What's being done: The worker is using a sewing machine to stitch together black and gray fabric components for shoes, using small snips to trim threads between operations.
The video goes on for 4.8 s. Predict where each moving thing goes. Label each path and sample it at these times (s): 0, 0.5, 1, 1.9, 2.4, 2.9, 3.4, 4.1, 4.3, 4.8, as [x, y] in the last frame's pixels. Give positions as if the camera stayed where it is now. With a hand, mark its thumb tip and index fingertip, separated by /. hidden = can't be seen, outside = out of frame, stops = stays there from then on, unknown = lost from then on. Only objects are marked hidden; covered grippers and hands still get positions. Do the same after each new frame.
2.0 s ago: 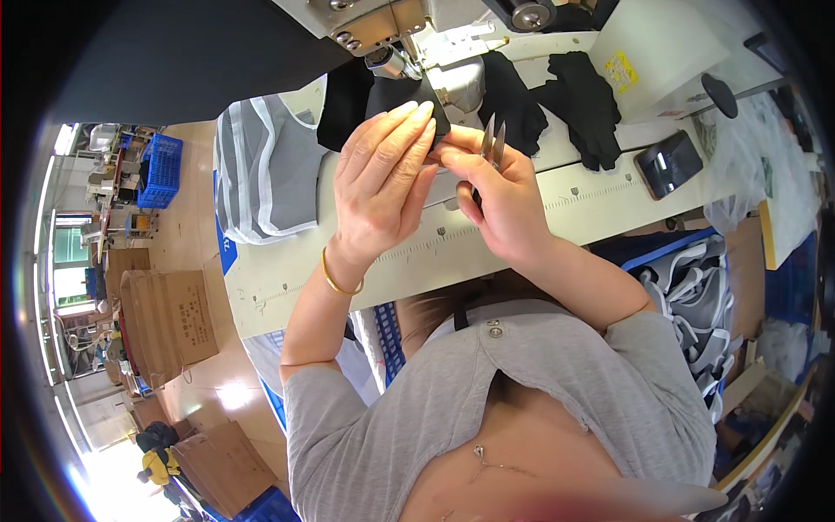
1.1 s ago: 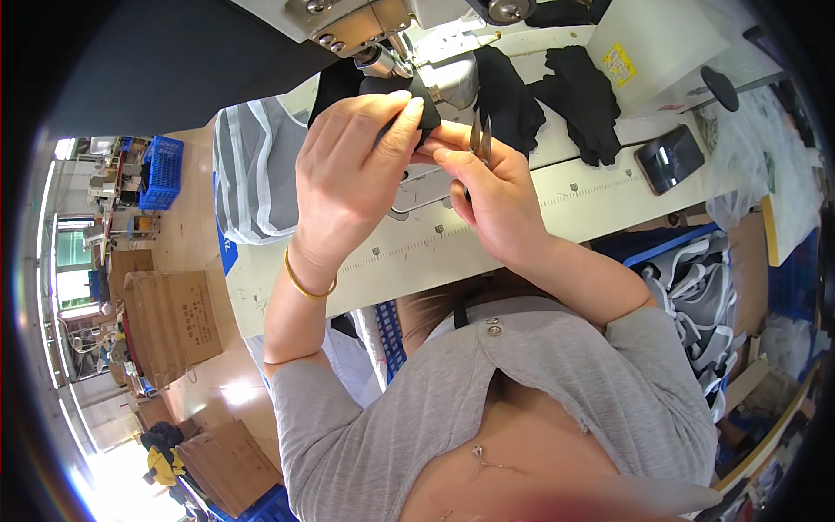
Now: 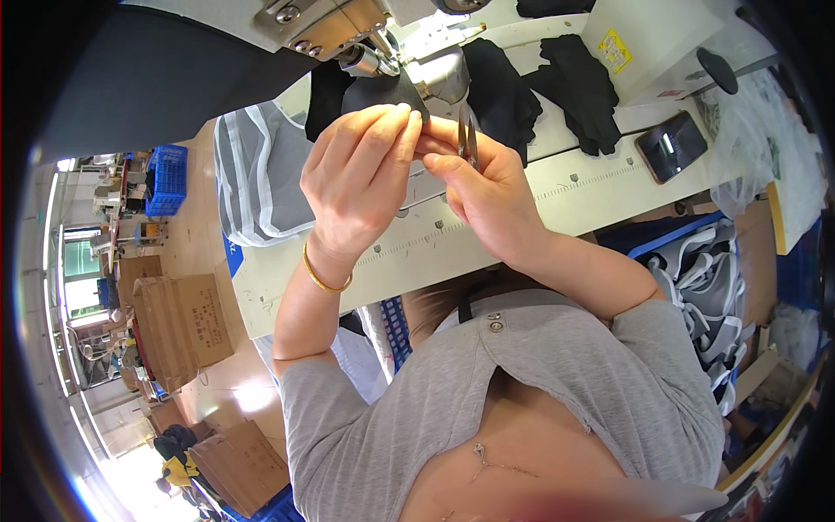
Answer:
small metal thread snips: [467, 141] [464, 147] [455, 133] [442, 118] [437, 114] [395, 166] [415, 167] [467, 151] [448, 209] [483, 178]
black and gray fabric shoe upper: [365, 94] [361, 92] [350, 85] [339, 77] [337, 74] [363, 113] [412, 246] [416, 231] [406, 220] [420, 209]
left hand: [403, 142]/[411, 117] [402, 146]/[406, 119] [387, 133]/[397, 105] [379, 110]/[389, 86] [378, 107]/[384, 85] [363, 62]/[363, 56] [371, 211]/[363, 219] [392, 211]/[388, 215] [382, 196]/[383, 206] [395, 193]/[398, 198]
right hand: [432, 161]/[409, 135] [429, 166]/[406, 132] [413, 149]/[396, 110] [410, 134]/[384, 100] [400, 130]/[383, 94] [397, 170]/[373, 148] [402, 176]/[389, 147] [428, 151]/[441, 140] [420, 217]/[443, 211] [430, 203]/[449, 214]

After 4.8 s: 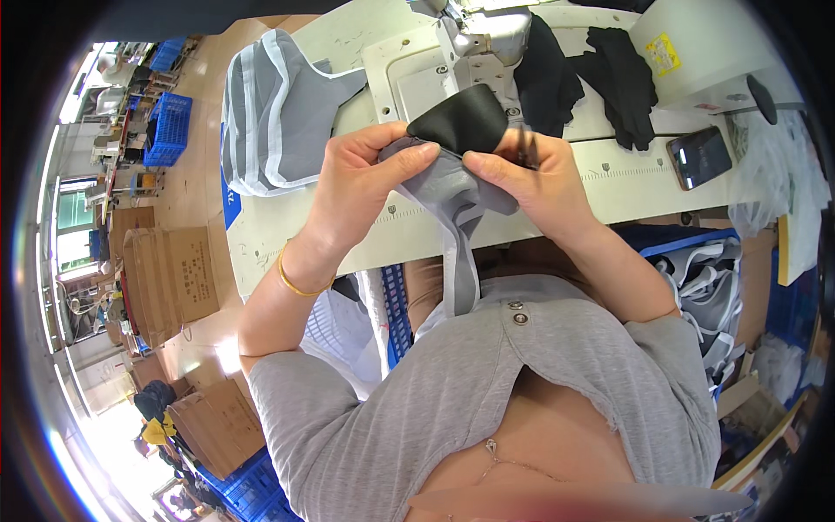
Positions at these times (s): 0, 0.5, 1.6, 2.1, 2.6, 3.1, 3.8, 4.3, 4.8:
small metal thread snips: [526, 149] [500, 185] [510, 184] [525, 167] [552, 95] [557, 83] [556, 80] [544, 90] [539, 82]
black and gray fabric shoe upper: [454, 170] [464, 198] [466, 205] [457, 202] [446, 146] [447, 134] [450, 133] [453, 125] [473, 126]
left hand: [430, 149]/[431, 154] [434, 164]/[429, 184] [429, 173]/[424, 166] [428, 145]/[426, 136] [426, 29]/[432, 20] [430, 30]/[435, 24] [436, 28]/[439, 10] [403, 97]/[396, 38] [463, 126]/[470, 79]
right hand: [467, 165]/[483, 181] [489, 201]/[462, 198] [472, 190]/[482, 177] [483, 175]/[487, 168] [491, 92]/[492, 106] [496, 76]/[491, 94] [495, 74]/[491, 91] [487, 79]/[481, 94] [488, 69]/[469, 85]

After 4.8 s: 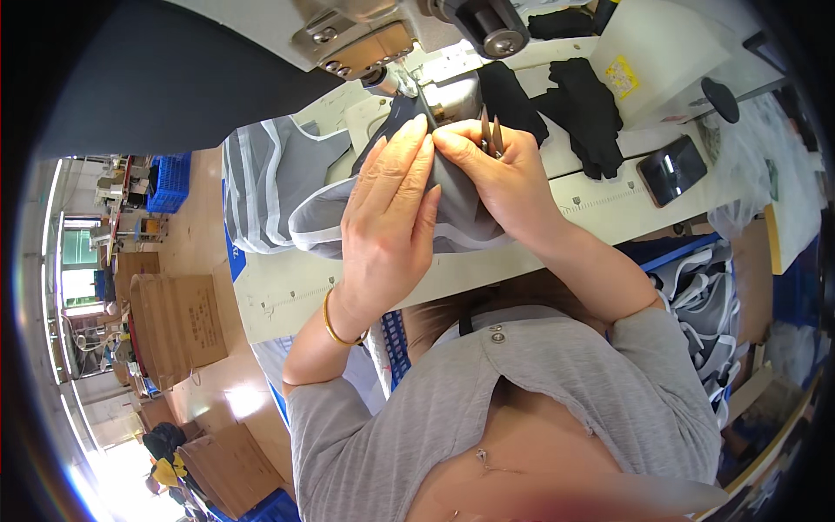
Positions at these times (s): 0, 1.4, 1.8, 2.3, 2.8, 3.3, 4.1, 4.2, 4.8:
small metal thread snips: [492, 138] [506, 132] [499, 118] [500, 119] [480, 125] [477, 238] [510, 207] [513, 205] [514, 198]
black and gray fabric shoe upper: [437, 189] [428, 174] [427, 171] [419, 167] [410, 172] [393, 274] [447, 274] [448, 272] [442, 269]
left hand: [429, 190]/[429, 147] [412, 116]/[415, 111] [401, 130]/[414, 107] [436, 188]/[416, 153] [377, 180]/[379, 158] [385, 239]/[375, 218] [453, 232]/[450, 241] [450, 234]/[448, 243] [443, 234]/[440, 238]
right hand: [444, 135]/[431, 150] [451, 140]/[456, 151] [446, 124]/[451, 141] [447, 127]/[449, 140] [440, 149]/[435, 152] [457, 270]/[449, 256] [482, 233]/[477, 231] [480, 228]/[475, 227] [476, 221]/[468, 219]

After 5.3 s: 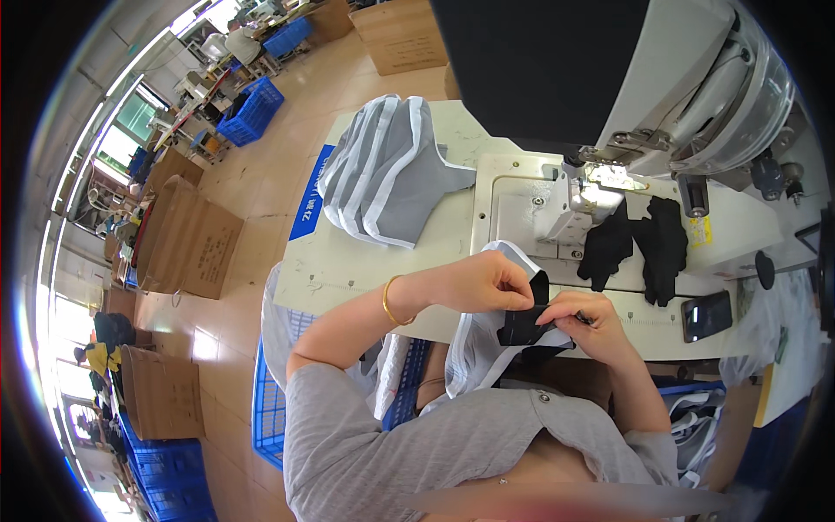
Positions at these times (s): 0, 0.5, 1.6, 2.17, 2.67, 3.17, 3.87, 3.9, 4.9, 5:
small metal thread snips: [581, 317] [566, 320] [596, 313] [585, 314] [583, 312] [577, 309] [584, 316] [584, 317] [586, 266] [596, 252]
black and gray fabric shoe upper: [502, 324] [505, 327] [528, 311] [530, 311] [529, 312] [528, 317] [530, 316] [530, 317] [498, 232] [505, 216]
left hand: [526, 306]/[524, 309] [523, 314]/[521, 310] [534, 305]/[537, 298] [536, 306]/[540, 301] [534, 306]/[537, 301] [533, 309]/[538, 302] [528, 303]/[528, 297] [528, 305]/[528, 299] [536, 201]/[537, 195] [547, 185]/[551, 176]
right hand: [557, 324]/[545, 322] [546, 321]/[545, 310] [572, 318]/[567, 301] [562, 316]/[560, 303] [563, 313]/[558, 302] [559, 310]/[558, 296] [575, 310]/[574, 299] [575, 310]/[574, 300] [557, 254]/[553, 250] [568, 237]/[560, 239]

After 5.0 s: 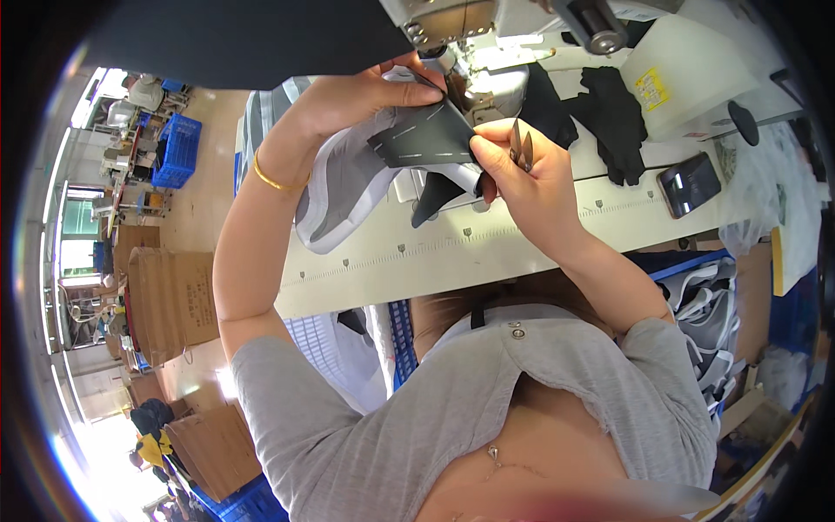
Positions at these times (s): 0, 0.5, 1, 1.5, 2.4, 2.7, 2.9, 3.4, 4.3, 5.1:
small metal thread snips: [521, 149] [536, 126] [537, 128] [524, 130] [514, 117] [505, 119] [508, 123] [506, 122] [521, 137] [508, 190]
black and gray fabric shoe upper: [398, 150] [407, 122] [409, 117] [408, 106] [391, 78] [408, 62] [404, 62] [408, 60] [434, 87] [412, 214]
left hand: [434, 96]/[438, 84] [420, 72]/[431, 67] [395, 74]/[405, 69] [336, 83]/[333, 68] [450, 112]/[452, 90] [444, 102]/[447, 82] [443, 97]/[444, 80] [446, 92]/[446, 81] [455, 122]/[440, 81] [374, 165]/[370, 166]
right hand: [477, 145]/[471, 149] [493, 118]/[484, 123] [494, 118]/[485, 124] [482, 122]/[476, 129] [478, 118]/[463, 122] [473, 122]/[450, 116] [474, 125]/[449, 111] [474, 124]/[447, 102] [491, 131]/[462, 117] [464, 194]/[476, 157]

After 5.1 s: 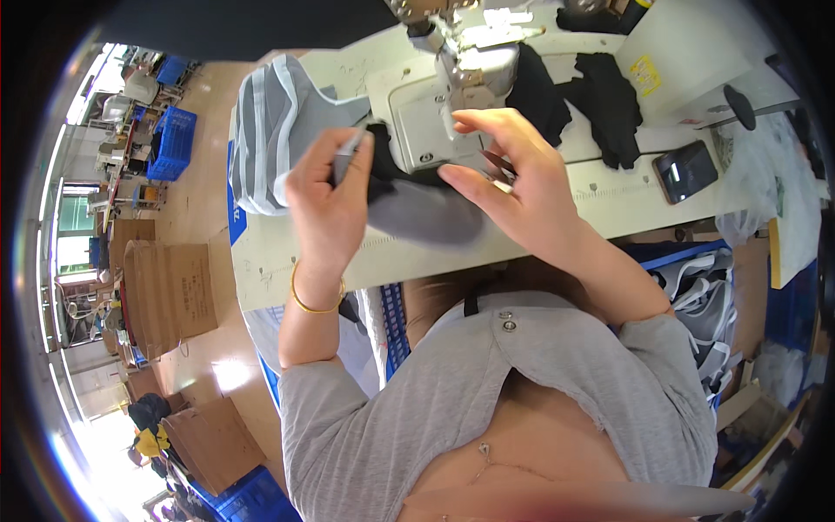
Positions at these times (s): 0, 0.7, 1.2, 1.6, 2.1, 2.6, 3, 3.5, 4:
small metal thread snips: [498, 167] [476, 173] [499, 185] [519, 149] [481, 172] [503, 168] [499, 140] [498, 192] [473, 193]
black and gray fabric shoe upper: [402, 193] [466, 244] [474, 228] [473, 210] [468, 209] [472, 208] [471, 191] [461, 202] [464, 205]
left hand: [363, 144]/[360, 146] [436, 162]/[447, 179] [428, 150]/[440, 149] [428, 162]/[433, 164] [427, 156]/[439, 159] [417, 145]/[436, 152] [442, 203]/[422, 195] [395, 171]/[414, 187] [418, 168]/[433, 187]
right hand: [453, 171]/[466, 135] [476, 194]/[480, 162] [480, 203]/[485, 194] [488, 162]/[492, 136] [476, 188]/[481, 156] [474, 180]/[481, 167] [475, 152]/[481, 151] [487, 216]/[487, 178] [469, 209]/[467, 181]

